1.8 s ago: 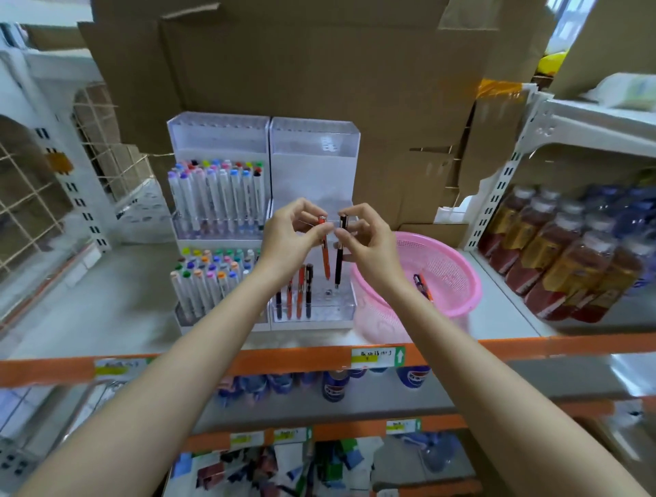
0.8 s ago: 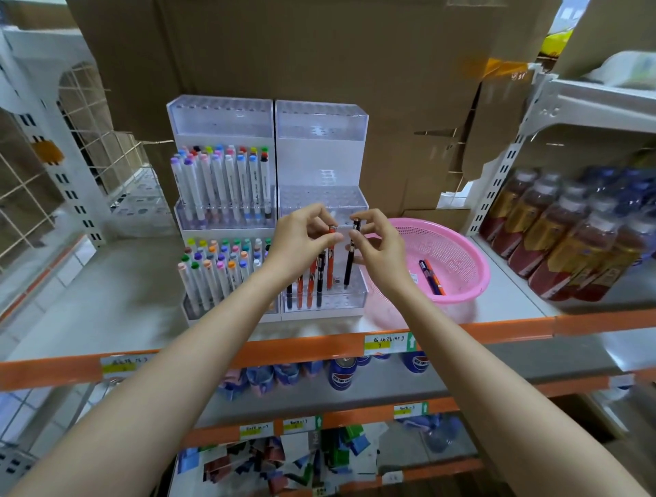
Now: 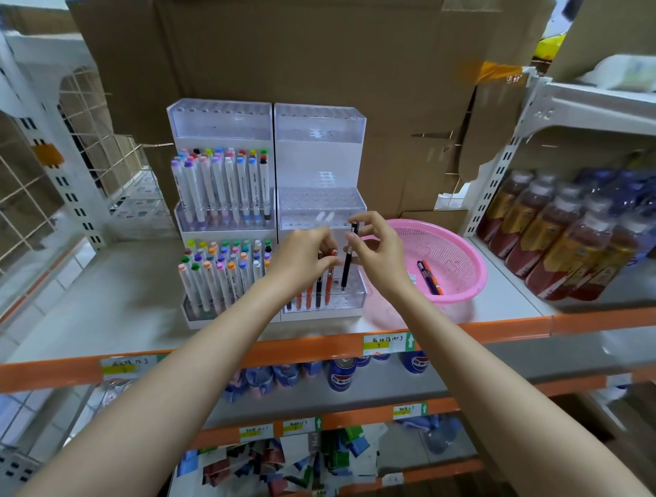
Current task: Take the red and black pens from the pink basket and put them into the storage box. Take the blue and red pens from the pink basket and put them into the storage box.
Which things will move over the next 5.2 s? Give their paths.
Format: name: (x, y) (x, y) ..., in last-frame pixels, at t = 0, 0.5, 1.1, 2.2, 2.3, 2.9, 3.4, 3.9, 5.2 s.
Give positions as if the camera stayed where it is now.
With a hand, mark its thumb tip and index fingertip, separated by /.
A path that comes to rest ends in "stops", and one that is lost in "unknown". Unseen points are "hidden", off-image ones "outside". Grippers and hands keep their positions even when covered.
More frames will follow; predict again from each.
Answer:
black pen: (348, 257) (345, 256) (342, 275) (340, 281) stops
blue pen: (426, 278) (426, 278) (426, 278) (426, 278) (426, 278) (426, 278) (426, 278) (422, 288) (424, 255)
red pen: (434, 280) (434, 280) (434, 280) (434, 280) (434, 280) (434, 280) (434, 280) (430, 279) (431, 256)
left hand: (343, 259)/(334, 250) (340, 261)/(331, 252) (334, 259)/(327, 251) (332, 261)/(329, 252) (334, 261)/(330, 250) (423, 267)/(417, 252) (424, 282)/(413, 260) (427, 290)/(414, 273) (415, 239)/(415, 240)
right hand: (351, 234)/(350, 225) (347, 237)/(346, 227) (343, 256)/(345, 250) (339, 272)/(342, 263) (343, 266)/(345, 256) (427, 271)/(423, 256) (431, 277)/(425, 270) (418, 281)/(418, 269) (419, 245)/(418, 231)

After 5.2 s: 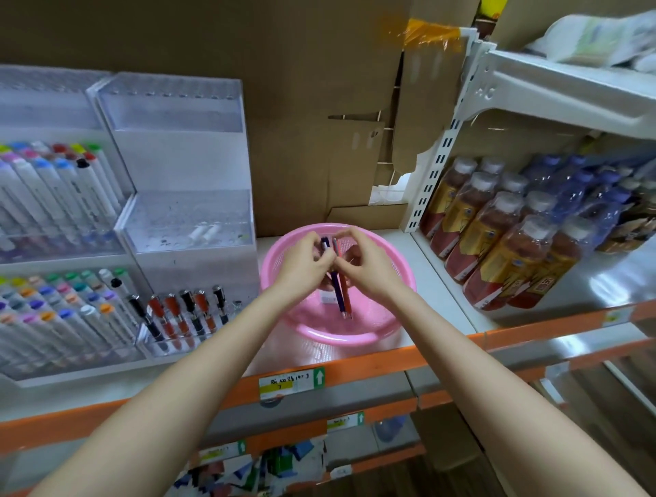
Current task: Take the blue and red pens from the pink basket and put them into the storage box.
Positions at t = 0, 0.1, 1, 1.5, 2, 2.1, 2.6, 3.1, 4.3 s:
blue pen: (334, 276) (323, 266) (213, 295) (216, 302) (220, 320) (220, 320) (223, 321) stops
red pen: (342, 277) (337, 267) (232, 291) (230, 298) (234, 302) (234, 303) (236, 304) (238, 311) (240, 316)
left hand: (329, 252)/(327, 254) (321, 243)/(320, 242) (225, 267)/(225, 252) (228, 273)/(228, 259) (229, 295)/(232, 280) (231, 295)/(233, 280) (234, 287)/(236, 279) (230, 288)/(233, 278) (215, 290)/(223, 276)
right hand: (335, 259)/(334, 242) (332, 247)/(327, 227) (242, 272)/(242, 256) (239, 277)/(240, 265) (244, 282)/(243, 270) (244, 283)/(243, 271) (246, 284)/(244, 270) (252, 288)/(247, 280) (249, 292)/(243, 277)

